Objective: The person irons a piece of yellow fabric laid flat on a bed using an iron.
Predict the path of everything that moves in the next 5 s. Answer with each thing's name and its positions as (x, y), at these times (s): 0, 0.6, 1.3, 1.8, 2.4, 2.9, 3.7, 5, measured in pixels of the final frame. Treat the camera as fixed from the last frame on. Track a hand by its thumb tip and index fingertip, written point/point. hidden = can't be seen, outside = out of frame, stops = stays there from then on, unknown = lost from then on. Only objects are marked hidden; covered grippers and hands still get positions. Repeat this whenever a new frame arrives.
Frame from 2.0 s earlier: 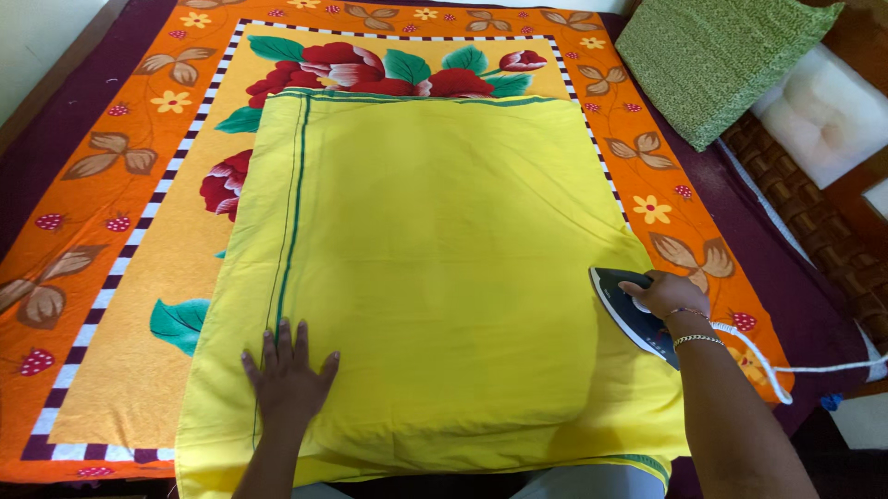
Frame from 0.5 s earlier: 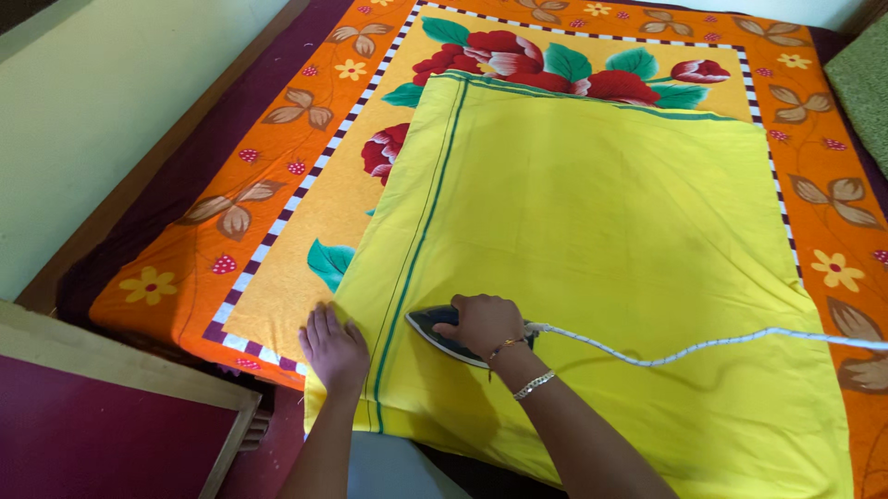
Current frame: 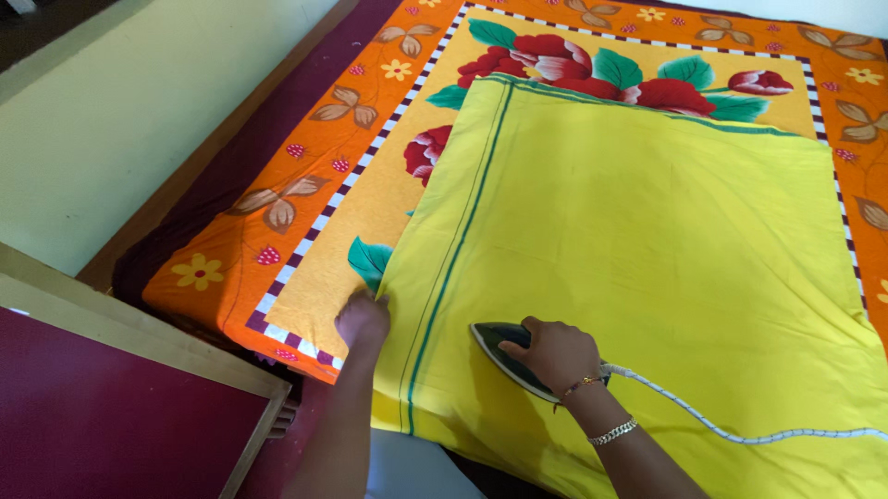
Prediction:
dark corded clothes iron: (527, 358) (453, 309) (450, 292) (451, 272) (445, 258) (503, 274) (473, 269) (596, 312)
left hand: (387, 298)/(372, 299) (368, 302)/(364, 296) (367, 307)/(365, 300) (366, 309)/(363, 301) (368, 310)/(362, 303) (366, 310)/(362, 303) (367, 311)/(361, 303) (517, 328)/(488, 291)
right hand: (502, 345)/(530, 342) (423, 294)/(455, 289) (424, 281)/(453, 272) (424, 255)/(454, 248) (419, 239)/(450, 233) (480, 256)/(508, 255) (449, 253)/(473, 248) (570, 294)/(596, 294)

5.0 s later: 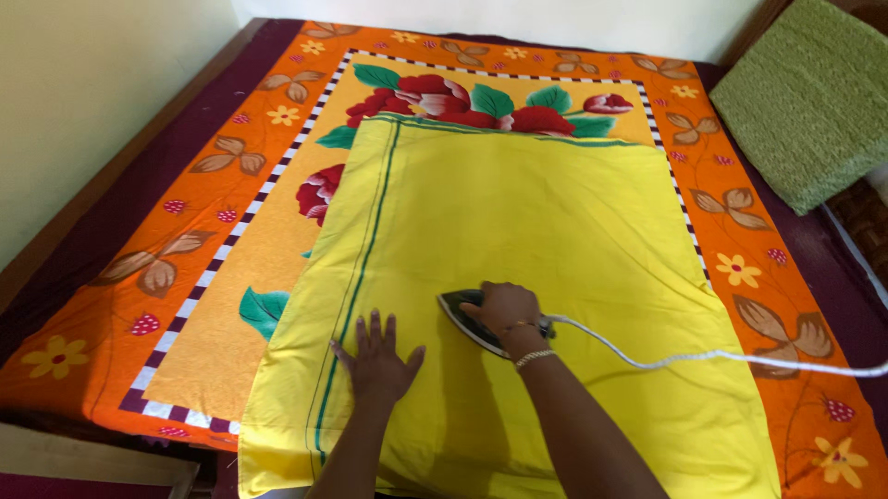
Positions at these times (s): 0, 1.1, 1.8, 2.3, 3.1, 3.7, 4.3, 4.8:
dark corded clothes iron: (488, 322) (643, 340) (596, 341) (624, 347) (746, 375) (754, 388) (758, 373) (769, 436)
right hand: (462, 309)/(487, 305) (620, 323)/(646, 321) (575, 323)/(601, 321) (607, 319)/(634, 322) (737, 335)/(771, 359) (745, 343)/(778, 364) (748, 332)/(787, 348) (757, 393)/(789, 412)

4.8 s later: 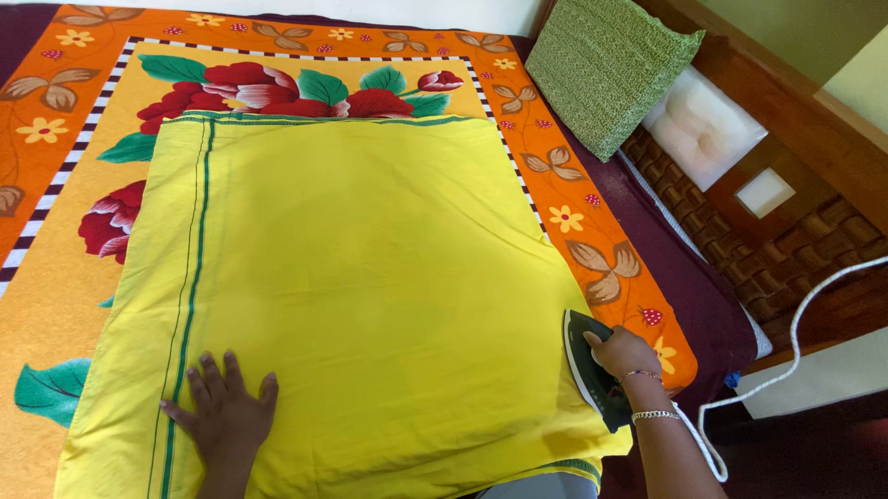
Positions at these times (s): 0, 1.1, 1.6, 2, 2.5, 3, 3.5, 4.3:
dark corded clothes iron: (599, 367) (562, 362) (538, 344) (518, 314) (523, 386) (490, 322) (484, 366) (470, 325)
left hand: (269, 382)/(223, 356) (271, 381)/(225, 355) (269, 383)/(224, 358) (264, 386)/(218, 360) (256, 383)/(197, 362) (256, 395)/(212, 367) (315, 399)/(281, 360) (354, 396)/(330, 357)
right hand: (585, 334)/(611, 342) (546, 332)/(571, 338) (522, 313)/(549, 319) (502, 286)/(528, 289) (506, 357)/(534, 362) (472, 291)/(497, 296) (478, 347)/(479, 318) (461, 300)/(465, 278)

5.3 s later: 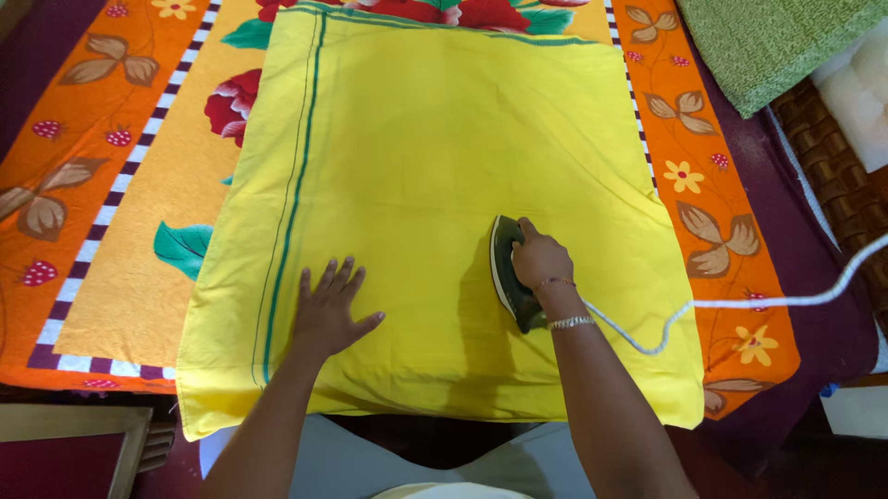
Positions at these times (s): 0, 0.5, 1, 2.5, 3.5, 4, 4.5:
dark corded clothes iron: (519, 272) (505, 296) (491, 323) (441, 271) (423, 283) (400, 299) (401, 357)
left hand: (380, 314)/(359, 266) (376, 313)/(360, 270) (372, 308)/(360, 274) (358, 305)/(342, 269) (296, 298)/(290, 267) (295, 301)/(286, 271) (285, 307)/(269, 276)
right hand: (514, 243)/(523, 218) (500, 271)/(506, 241) (484, 302)/(489, 270) (429, 248)/(429, 223) (412, 263)/(410, 238) (391, 286)/(383, 261) (393, 363)/(373, 339)

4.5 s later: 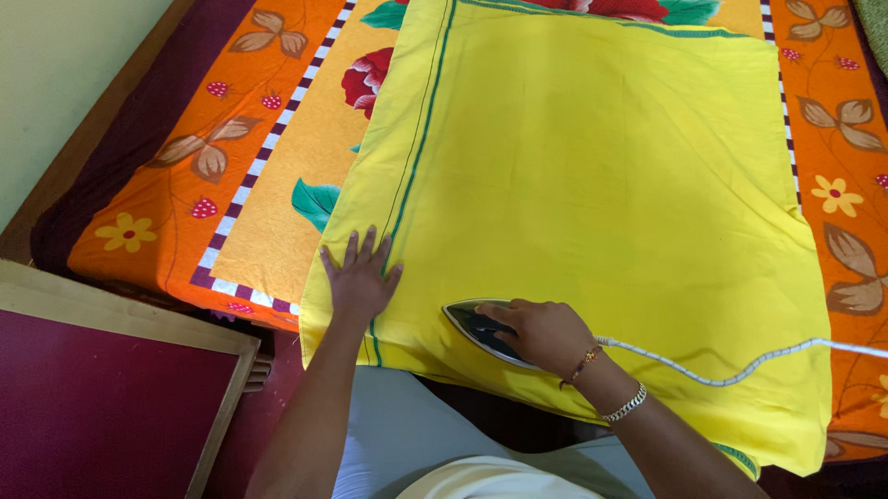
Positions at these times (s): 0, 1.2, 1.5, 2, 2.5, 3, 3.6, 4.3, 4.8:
dark corded clothes iron: (506, 333) (388, 314) (379, 305) (466, 325) (651, 340) (743, 320) (858, 340) (563, 285) (494, 238)
left hand: (398, 269)/(387, 239) (312, 277)/(301, 279) (318, 286)/(303, 287) (313, 286)/(301, 292) (350, 262)/(331, 241) (511, 285)/(486, 238) (511, 286)/(488, 239) (436, 278)/(402, 235) (413, 277)/(381, 238)
right hand: (498, 336)/(481, 311) (381, 318)/(358, 297) (367, 310)/(345, 291) (459, 331)/(437, 308) (649, 331)/(640, 298) (745, 293)/(762, 269) (871, 307)/outside (552, 268)/(548, 239) (482, 220)/(477, 194)

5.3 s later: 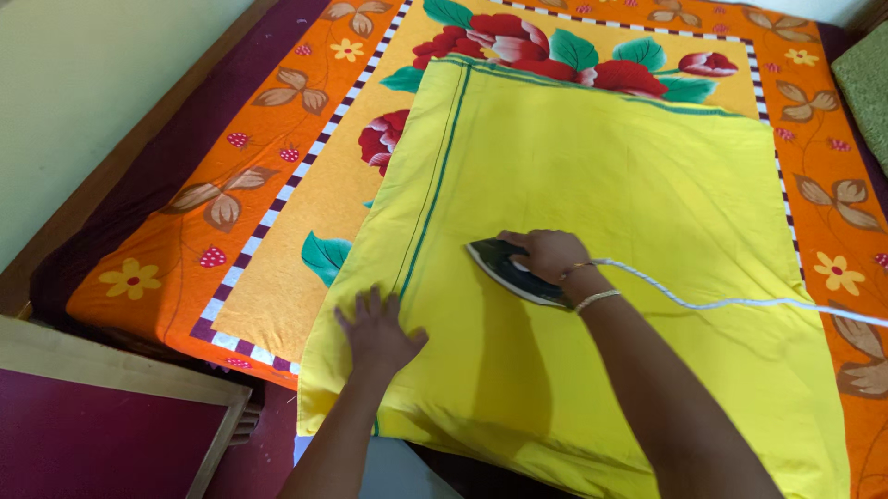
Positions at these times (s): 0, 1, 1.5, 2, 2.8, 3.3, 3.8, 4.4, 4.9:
dark corded clothes iron: (523, 272) (503, 253) (569, 273) (577, 279) (489, 252) (470, 248) (491, 255) (640, 300) (769, 350)
left hand: (424, 330)/(389, 292) (489, 322)/(434, 265) (488, 318)/(438, 265) (488, 317)/(437, 265) (475, 308)/(444, 285) (471, 308)/(444, 286) (475, 308)/(439, 271) (484, 316)/(449, 268) (477, 314)/(444, 267)
right hand: (513, 259)/(500, 234) (497, 248)/(483, 228) (562, 264)/(550, 243) (570, 270)/(556, 249) (481, 245)/(469, 224) (463, 242)/(451, 222) (485, 249)/(471, 226) (635, 287)/(623, 264) (768, 331)/(765, 302)

